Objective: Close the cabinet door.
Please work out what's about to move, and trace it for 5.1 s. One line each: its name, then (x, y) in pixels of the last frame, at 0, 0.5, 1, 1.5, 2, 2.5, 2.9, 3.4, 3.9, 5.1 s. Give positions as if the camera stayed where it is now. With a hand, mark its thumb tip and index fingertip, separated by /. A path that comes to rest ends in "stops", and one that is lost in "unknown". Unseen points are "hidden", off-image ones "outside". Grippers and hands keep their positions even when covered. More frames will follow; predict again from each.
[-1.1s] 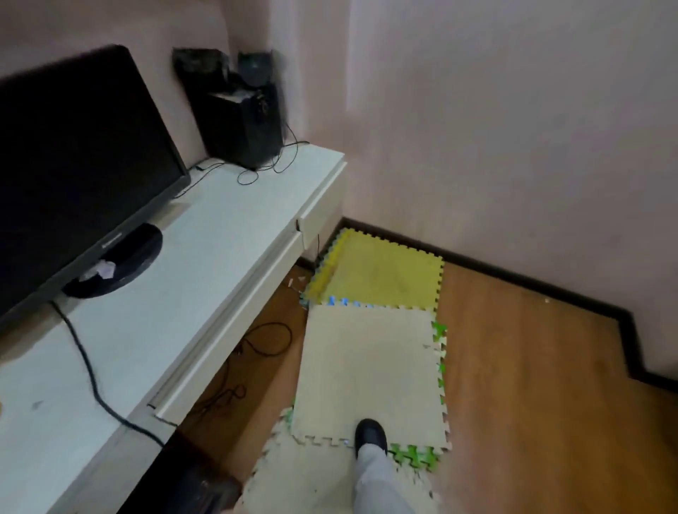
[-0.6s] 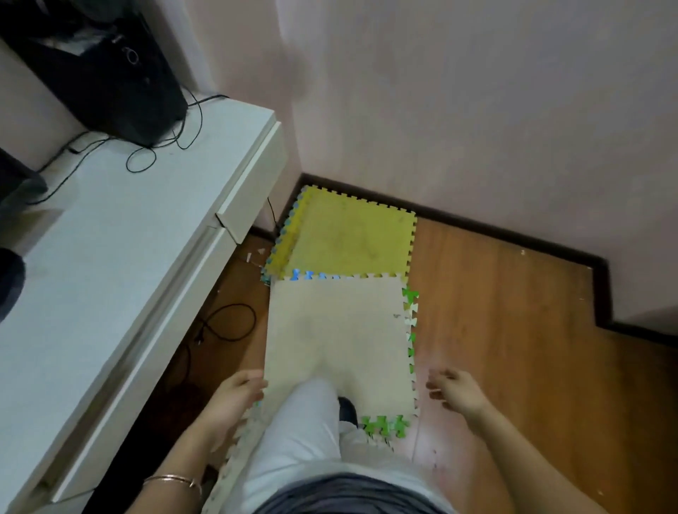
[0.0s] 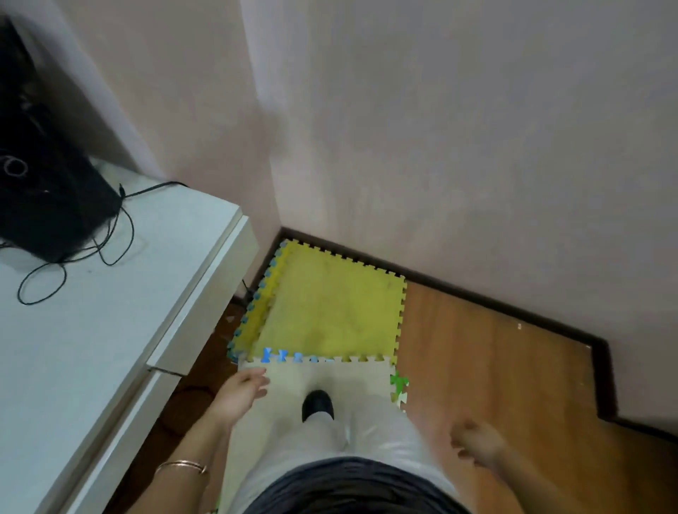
left hand: (263, 377)/(266, 374) (260, 344)/(262, 350) (316, 330)/(318, 334) (292, 320)/(296, 325) (304, 313)/(305, 318) (251, 242)/(242, 249) unknown
right hand: (453, 431)/(452, 440) (390, 257)/(388, 259) (390, 198)/(391, 198) (363, 200)/(365, 196) (323, 182)/(326, 186) (257, 153)/(250, 165) outside unknown

